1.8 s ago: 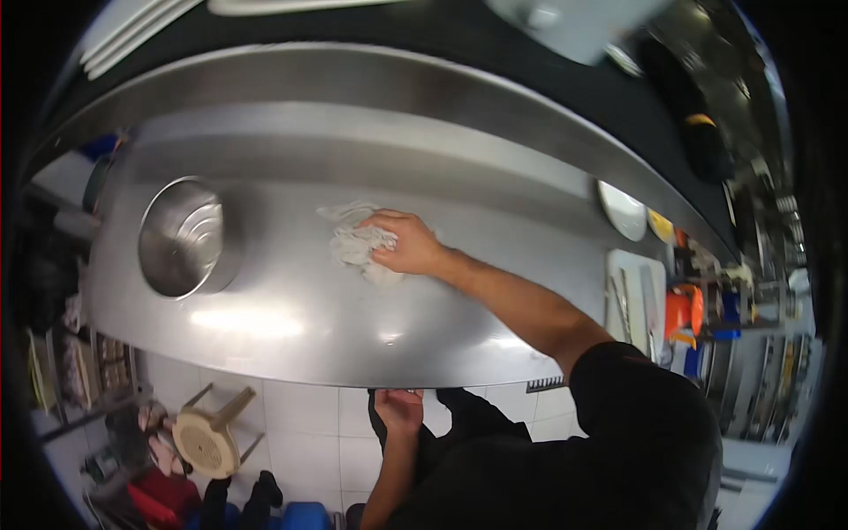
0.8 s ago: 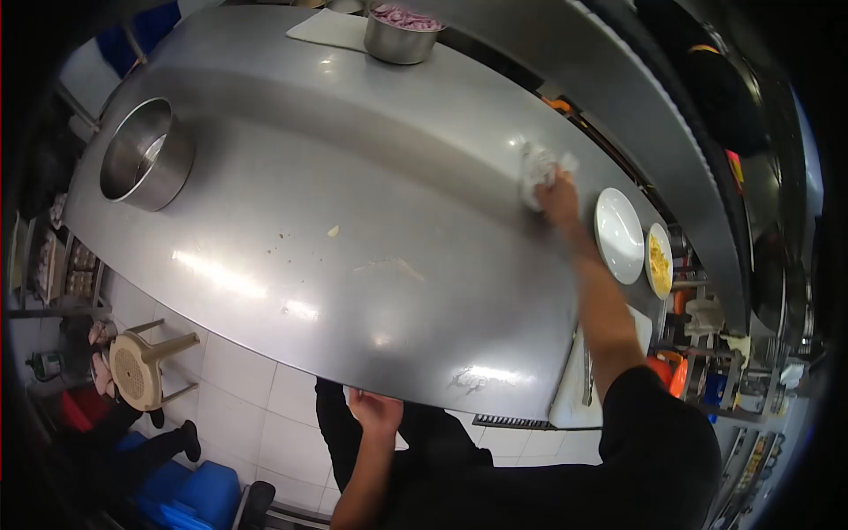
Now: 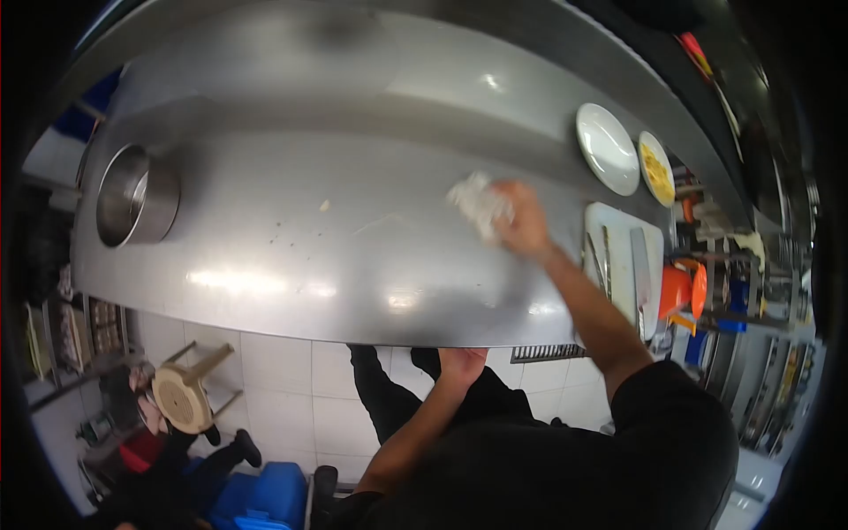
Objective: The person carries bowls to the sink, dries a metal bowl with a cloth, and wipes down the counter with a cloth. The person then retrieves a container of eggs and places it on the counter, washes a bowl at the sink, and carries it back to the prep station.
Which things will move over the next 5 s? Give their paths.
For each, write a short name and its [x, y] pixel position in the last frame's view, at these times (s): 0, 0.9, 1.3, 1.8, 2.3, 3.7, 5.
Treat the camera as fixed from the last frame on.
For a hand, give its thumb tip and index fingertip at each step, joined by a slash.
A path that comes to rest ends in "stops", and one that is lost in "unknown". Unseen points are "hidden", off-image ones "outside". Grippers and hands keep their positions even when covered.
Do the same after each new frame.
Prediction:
white wiping cloth: [477, 205] [484, 99] [365, 282] [470, 131] [385, 64] [97, 273] [572, 277]
small bunch of food scraps: hidden [382, 352] [352, 356] [330, 352] [330, 353] [192, 358] [542, 250]
left hand: [447, 318]/[466, 307] [368, 347]/[364, 328] [332, 346]/[334, 327] [312, 342]/[311, 323] [314, 342]/[311, 323] [186, 361]/[182, 355] [540, 227]/[552, 231]
right hand: [496, 213]/[491, 185] [490, 105]/[491, 87] [378, 283]/[356, 252] [475, 135]/[490, 116] [383, 64]/[377, 46] [95, 290]/[82, 270] [581, 307]/[604, 290]

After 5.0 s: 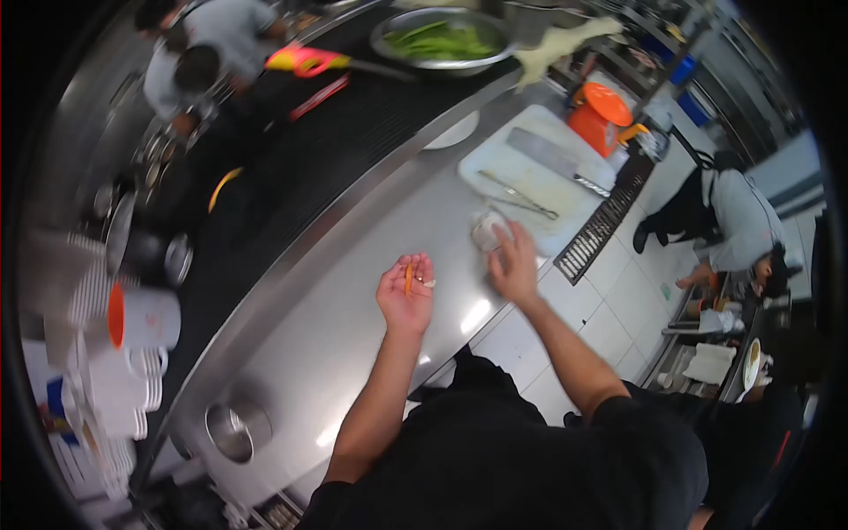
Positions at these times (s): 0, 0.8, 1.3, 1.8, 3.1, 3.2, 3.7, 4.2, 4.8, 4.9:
small bunch of food scraps: [412, 277] [610, 267] hidden hidden hidden hidden hidden hidden hidden hidden
left hand: [398, 268]/[406, 262] [608, 271]/[617, 240] [520, 324]/[512, 326] [559, 390]/[549, 389] [375, 488]/[371, 484] [367, 498]/[364, 496] outside/[313, 528] outside outside outside
right hand: [496, 255]/[497, 229] [619, 258]/[612, 253] [677, 182]/[669, 179] [613, 215]/[613, 201] [352, 448]/[348, 439] [324, 463]/[321, 455] outside/[254, 529] outside [270, 528]/[274, 526] [270, 523]/[274, 522]

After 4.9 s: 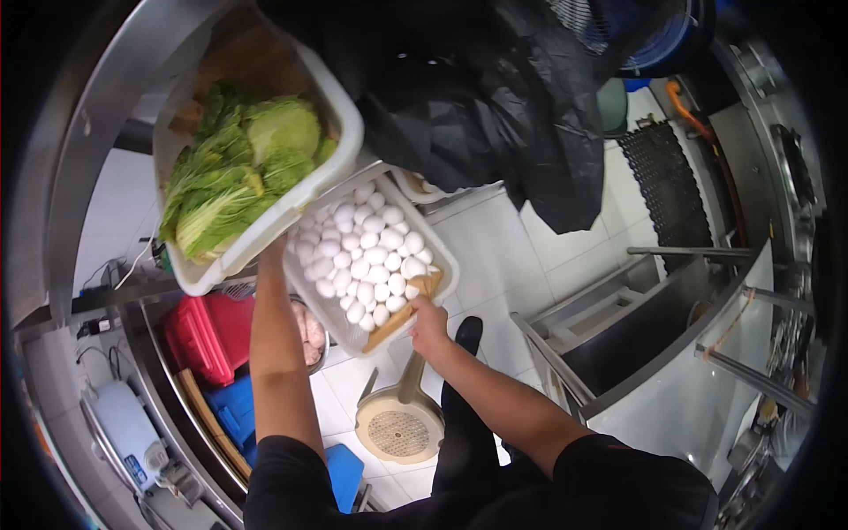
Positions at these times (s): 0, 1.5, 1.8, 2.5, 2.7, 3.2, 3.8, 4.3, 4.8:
white plastic container of eggs: [363, 258] outside outside outside outside outside outside hidden hidden
left hand: [289, 222]/[280, 210] outside outside outside outside outside outside outside outside
right hand: [413, 299]/[411, 300] outside outside outside outside outside outside outside outside

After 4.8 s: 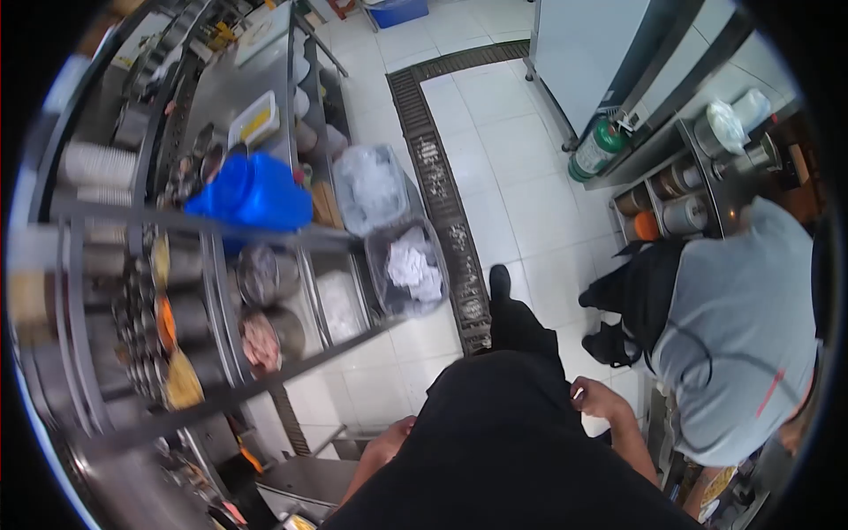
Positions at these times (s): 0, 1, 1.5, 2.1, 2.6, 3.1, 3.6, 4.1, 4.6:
left hand: [425, 437]/[423, 432] [369, 66]/[373, 74] outside outside outside outside outside outside outside
right hand: [576, 407]/[575, 398] [501, 52]/[501, 57] outside outside outside outside outside stops

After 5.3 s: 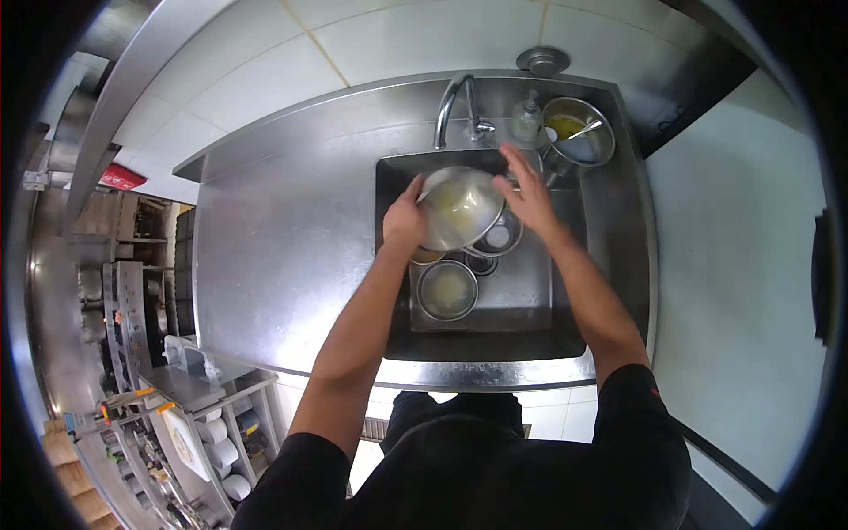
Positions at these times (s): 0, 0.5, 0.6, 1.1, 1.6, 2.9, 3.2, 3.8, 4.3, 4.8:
round steel mixing bowl: [458, 208] [438, 222] [455, 225] [432, 186] [467, 224] [431, 210] [427, 271] [355, 326] [334, 356] [411, 291]
left hand: [423, 199]/[421, 179] [403, 216]/[403, 223] [418, 212]/[417, 221] [405, 216]/[403, 207] [452, 186]/[439, 180] [388, 238]/[385, 199] [390, 272]/[399, 238] [324, 332]/[308, 305] [309, 365]/[291, 343] [353, 398]/[321, 372]
right hand: [497, 181]/[499, 158] [482, 168]/[483, 150] [462, 172]/[460, 149] [469, 184]/[471, 188] [483, 182]/[481, 177] [492, 186]/[493, 183] [483, 134]/[485, 136] [500, 149]/[507, 143] [487, 171]/[487, 159] [453, 299]/[451, 276]

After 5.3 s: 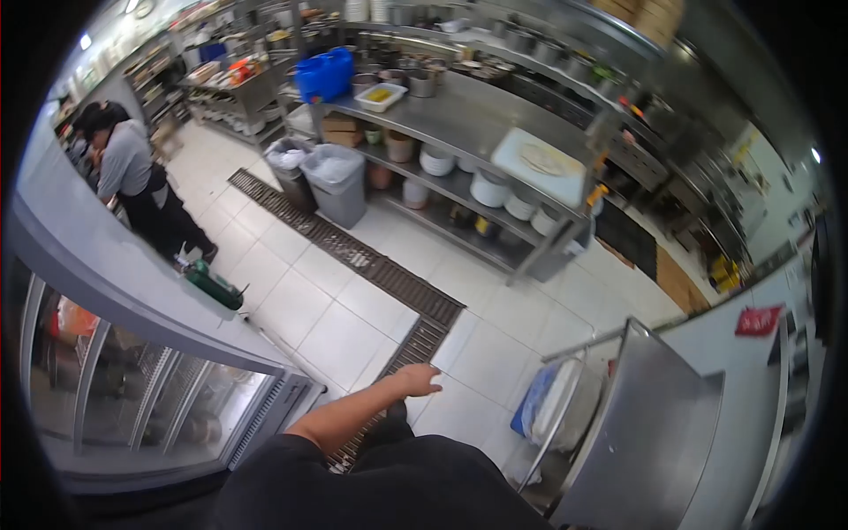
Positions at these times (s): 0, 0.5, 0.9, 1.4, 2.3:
round steel mixing bowl: [621, 464] [614, 325] [390, 177] [293, 122] [249, 101]
left hand: [441, 390]/[439, 375] [334, 280]/[334, 286] [277, 305]/[281, 311] [247, 252]/[249, 262] [197, 169]/[199, 173]
right hand: [622, 504]/[636, 506] [602, 346]/[615, 344] [395, 195]/[395, 198] [292, 134]/[289, 138] [258, 98]/[259, 98]

